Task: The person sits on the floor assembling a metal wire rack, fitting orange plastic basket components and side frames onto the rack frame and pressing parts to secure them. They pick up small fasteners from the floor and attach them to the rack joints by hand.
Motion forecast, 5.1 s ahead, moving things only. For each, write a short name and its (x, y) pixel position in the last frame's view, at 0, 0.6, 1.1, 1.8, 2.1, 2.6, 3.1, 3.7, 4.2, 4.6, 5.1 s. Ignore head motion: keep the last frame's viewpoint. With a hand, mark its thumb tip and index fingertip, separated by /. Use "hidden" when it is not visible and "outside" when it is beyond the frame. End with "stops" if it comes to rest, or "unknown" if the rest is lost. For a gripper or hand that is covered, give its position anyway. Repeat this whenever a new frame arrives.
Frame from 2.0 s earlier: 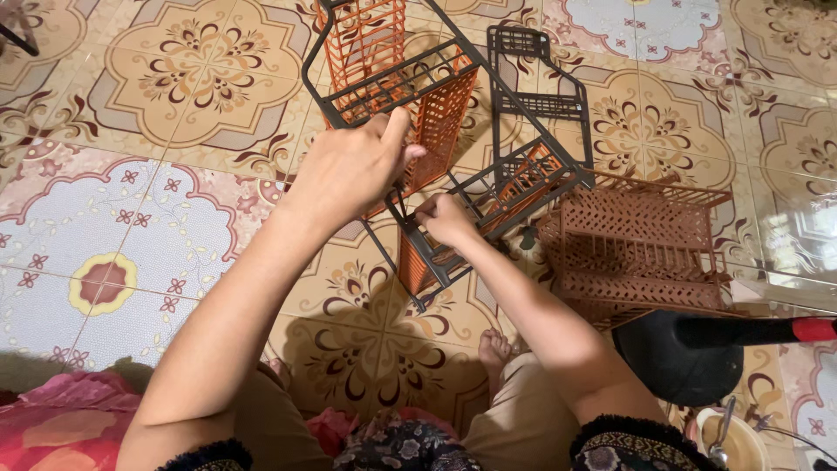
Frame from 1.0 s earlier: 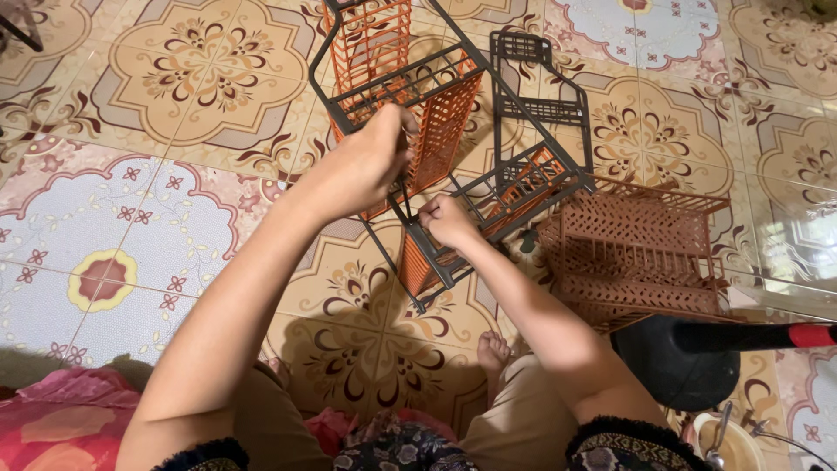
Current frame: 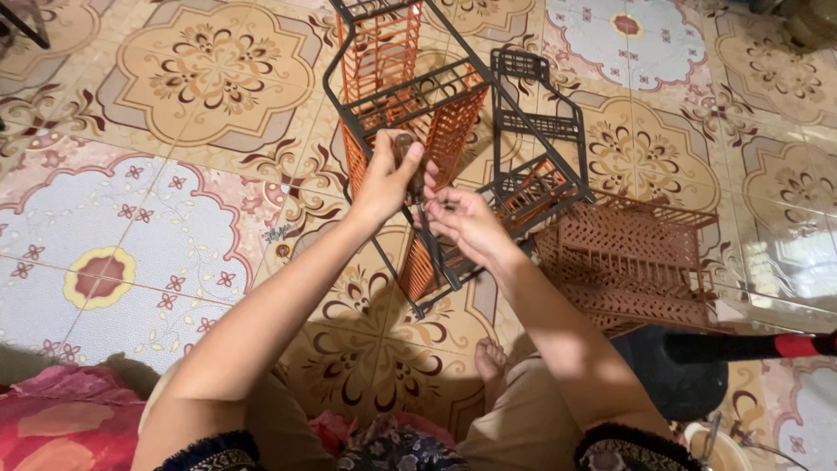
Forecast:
brown-handled screwdriver: (411, 174) (444, 184) (460, 195) (456, 189) (448, 205) stops
left hand: (418, 147)/(413, 144) (422, 186)/(421, 189) (424, 200)/(429, 204) (414, 222)/(414, 229) (418, 222)/(417, 228) (399, 239)/(404, 244) (419, 244)/(425, 243) (415, 248)/(421, 242) (415, 246)/(422, 245) (419, 242)/(421, 254) (418, 249)/(424, 239)
right hand: (428, 200)/(420, 195) (432, 179)/(426, 182) (432, 186)/(426, 185) (424, 232)/(432, 225) (415, 239)/(428, 228) (419, 234)/(429, 231) (419, 228)/(431, 228) (422, 232)/(434, 230) (422, 234)/(433, 233) (432, 235)/(441, 235) (439, 241)/(440, 235)

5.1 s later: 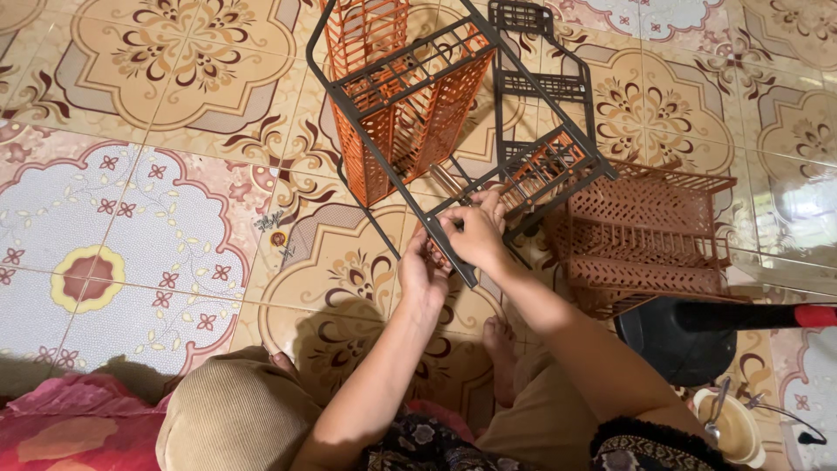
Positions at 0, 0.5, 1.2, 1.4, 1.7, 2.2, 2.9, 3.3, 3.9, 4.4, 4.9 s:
brown-handled screwdriver: (454, 187) (453, 188) (449, 189) (447, 188) (446, 188) (445, 189) (450, 184) (460, 152) (465, 149) (454, 161) (452, 165)
left hand: (422, 235)/(427, 223) (421, 231)/(423, 242) (416, 231)/(424, 237) (416, 235)/(426, 225) (414, 238)/(422, 229) (417, 233)/(422, 229) (423, 227)/(424, 222) stops
right hand: (444, 224)/(445, 218) (441, 224)/(440, 216) (437, 228)/(435, 219) (437, 227)/(437, 220) (435, 227)/(434, 218) (433, 229)/(432, 220) (453, 201)/(460, 190) (466, 160)/(458, 144) (485, 146)/(463, 129) (469, 158)/(446, 140) (468, 162)/(444, 146)

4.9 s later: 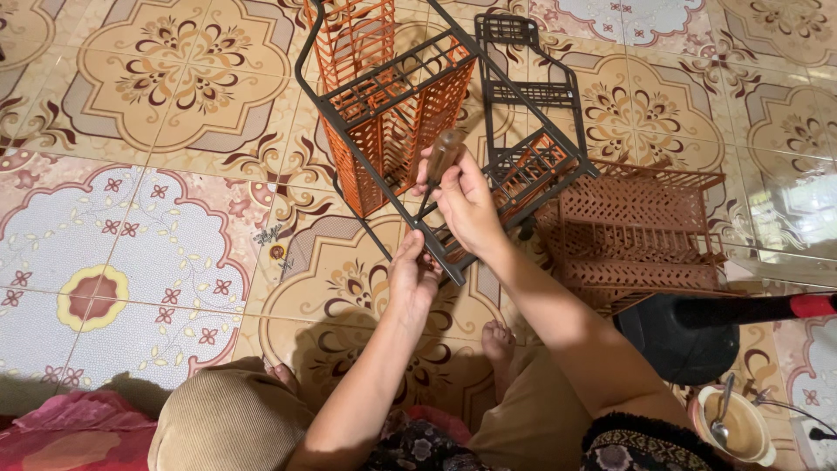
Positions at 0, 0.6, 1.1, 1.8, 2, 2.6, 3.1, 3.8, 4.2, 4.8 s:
brown-handled screwdriver: (435, 170) (436, 170) (432, 173) (431, 178) (432, 172) (423, 172) (425, 157) (423, 168) (434, 162) (438, 160)
right hand: (451, 167)/(428, 152) (452, 168)/(430, 153) (443, 176)/(422, 158) (420, 192)/(442, 173) (413, 186)/(436, 144) (421, 180)/(420, 132) (410, 139)/(428, 114) (429, 156)/(408, 132) (419, 150)/(430, 127) (420, 144)/(436, 131)

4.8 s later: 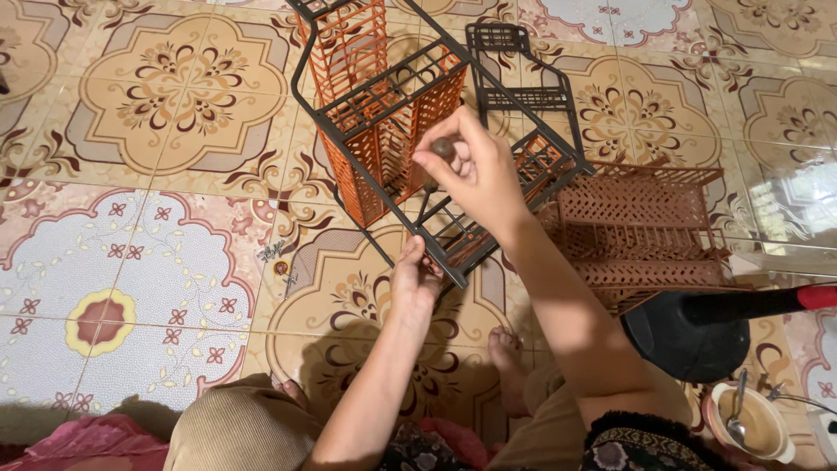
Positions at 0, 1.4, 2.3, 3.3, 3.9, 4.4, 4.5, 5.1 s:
brown-handled screwdriver: (435, 170) (424, 184) (429, 173) (426, 177) (432, 172) stops
right hand: (417, 156)/(432, 142) (427, 170)/(433, 158) (419, 152)/(414, 135) (429, 166)/(434, 150) (431, 153)/(445, 139) (419, 147)/(446, 129) (417, 146)/(446, 127) (440, 150)/(431, 125)

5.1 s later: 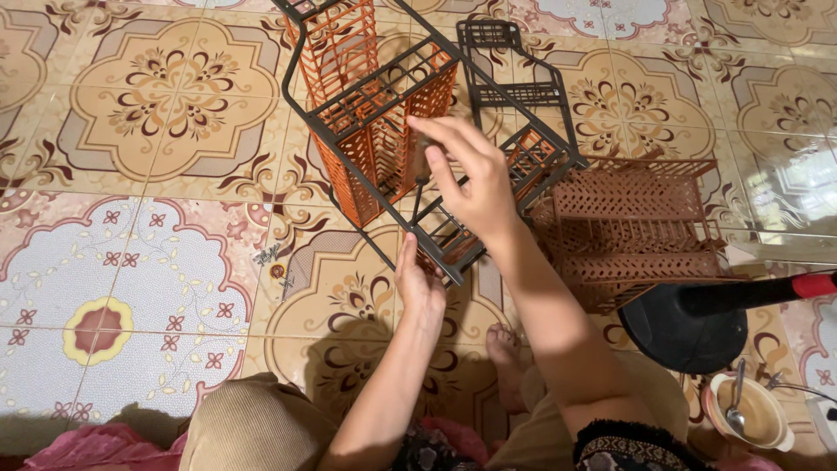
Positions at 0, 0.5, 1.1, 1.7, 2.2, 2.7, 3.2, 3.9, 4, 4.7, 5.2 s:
right hand: (429, 150)/(419, 124) (414, 158)/(406, 134) (402, 147)/(428, 135) (414, 149)/(439, 131) (414, 169)/(410, 133) (395, 139)/(419, 124) (426, 167)/(405, 124) (414, 154)/(412, 119) (418, 157)/(413, 118) (421, 153)/(425, 127) (407, 148)/(431, 139)

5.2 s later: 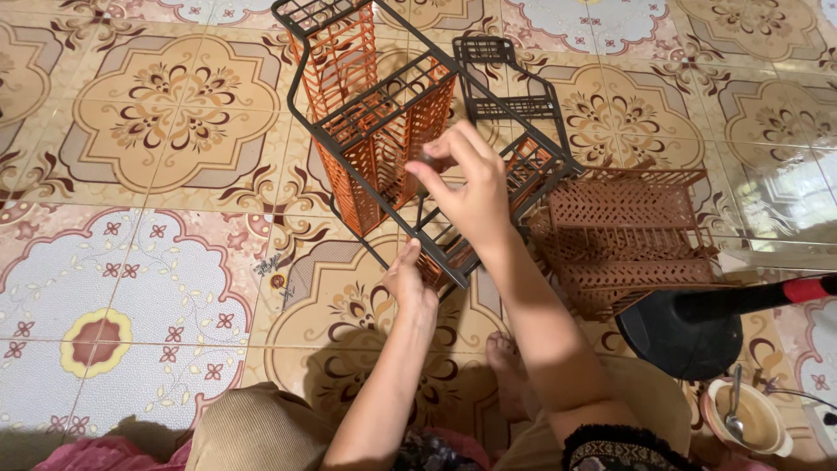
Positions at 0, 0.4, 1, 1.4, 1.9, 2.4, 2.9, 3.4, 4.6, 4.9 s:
black-framed rack with orange plastic baskets: (418, 133) (419, 132) (419, 133) (419, 133) (418, 131) (419, 135) (427, 135) (447, 133) (449, 147) (449, 147)
brown-handled screwdriver: (426, 181) (430, 179) (417, 181) (416, 176) (436, 175) (521, 151) (493, 192) (451, 195) (328, 216) (236, 216)
left hand: (414, 242)/(414, 240) (414, 242)/(413, 239) (414, 241)/(413, 237) (414, 241)/(413, 238) (412, 238)/(412, 237) (440, 233)/(389, 221) (426, 221)/(373, 194) (397, 197)/(365, 158) (314, 200)/(338, 196) (281, 215)/(283, 200)
right hand: (410, 162)/(433, 153) (412, 159)/(435, 146) (410, 161)/(420, 153) (414, 164)/(422, 156) (416, 151)/(449, 151) (516, 141)/(521, 123) (473, 208)/(478, 196) (438, 209)/(453, 195) (302, 168)/(305, 160) (223, 176)/(216, 156)

